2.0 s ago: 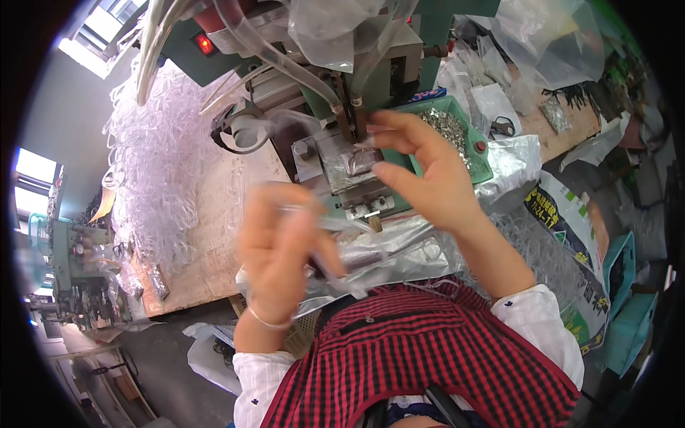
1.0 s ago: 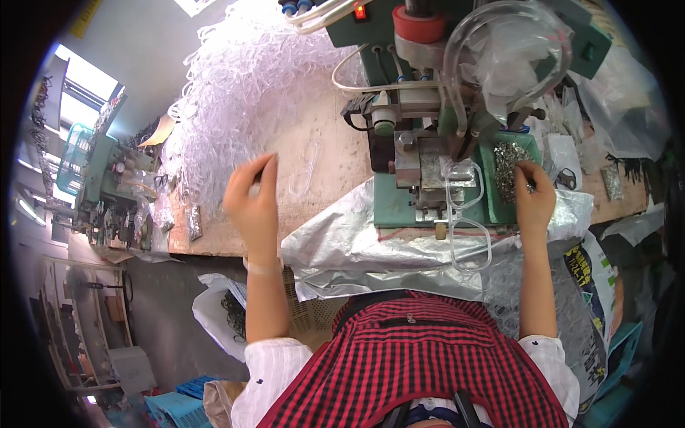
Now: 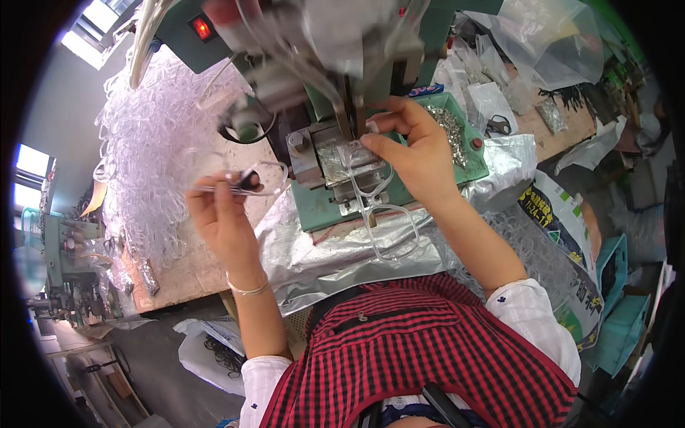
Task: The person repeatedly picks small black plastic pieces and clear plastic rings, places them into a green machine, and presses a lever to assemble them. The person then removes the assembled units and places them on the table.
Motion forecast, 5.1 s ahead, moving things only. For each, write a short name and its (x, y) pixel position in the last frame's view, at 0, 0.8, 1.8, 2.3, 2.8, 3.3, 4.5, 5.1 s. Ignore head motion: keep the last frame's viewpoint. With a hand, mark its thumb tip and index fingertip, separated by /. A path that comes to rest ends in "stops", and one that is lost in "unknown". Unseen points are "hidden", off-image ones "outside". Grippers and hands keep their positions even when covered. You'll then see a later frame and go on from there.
clear plastic strap: (244, 178) (374, 192) (379, 201) (379, 201) hidden hidden hidden hidden
clear plastic strap: hidden hidden hidden (192, 173) (351, 231) (403, 192) (389, 197) hidden
clear plastic strap: hidden hidden hidden hidden hidden hidden (215, 167) (187, 180)
small metal ornament: hidden hidden hidden (373, 131) (358, 134) hidden hidden hidden
small metal ornament: hidden hidden hidden hidden hidden hidden (418, 146) (349, 134)
left hand: (221, 185)/(218, 181) (369, 222)/(366, 218) (149, 204)/(152, 207) (180, 176)/(179, 187) (329, 207)/(375, 226) (383, 173)/(410, 195) (195, 162)/(198, 165) (178, 190)/(178, 192)
right hand: (367, 143)/(373, 108) (428, 144)/(430, 135) (458, 143)/(457, 135) (371, 139)/(378, 108) (373, 160)/(370, 111) (444, 138)/(445, 131) (429, 153)/(425, 143) (357, 141)/(362, 101)

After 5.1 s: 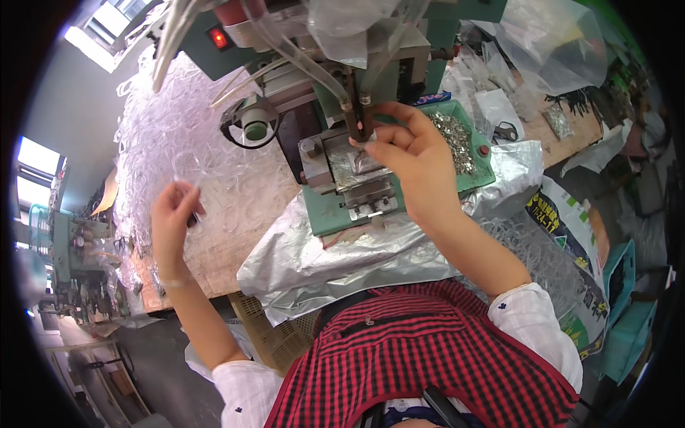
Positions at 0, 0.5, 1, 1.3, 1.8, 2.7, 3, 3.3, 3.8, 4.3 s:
clear plastic strap: (201, 182) (391, 208) (389, 205) (389, 205) (389, 205) hidden hidden hidden hidden hidden
clear plastic strap: hidden (406, 189) (381, 201) (378, 214) (333, 301) (248, 197) (239, 153) (251, 158) (383, 206) (425, 184)
left hand: (192, 192)/(192, 194) (374, 193)/(388, 208) (380, 237)/(362, 203) (384, 238)/(376, 227) (338, 257)/(336, 245) (248, 198)/(260, 166) (250, 138)/(249, 110) (272, 157)/(275, 132) (377, 183)/(404, 196) (190, 245)/(189, 244)
right hand: (369, 148)/(374, 108) (446, 150)/(449, 143) (466, 142)/(467, 137) (448, 148)/(448, 137) (454, 147)/(455, 138) (368, 156)/(374, 142) (363, 158)/(385, 105) (385, 151)/(378, 109) (428, 133)/(432, 131) (476, 134)/(475, 132)

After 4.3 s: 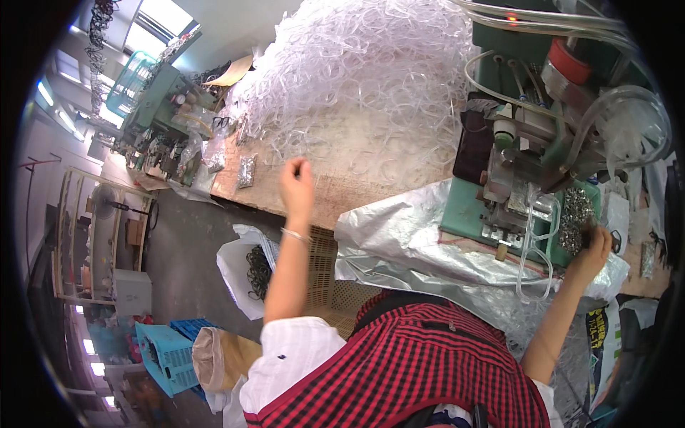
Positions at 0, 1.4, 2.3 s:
clear plastic strap: (291, 144) (467, 119) (528, 246)
left hand: (307, 164)/(306, 162) (483, 126)/(476, 108) (424, 140)/(421, 131)
right hand: (597, 230)/(596, 228) (543, 201)/(558, 168) (583, 223)/(586, 218)

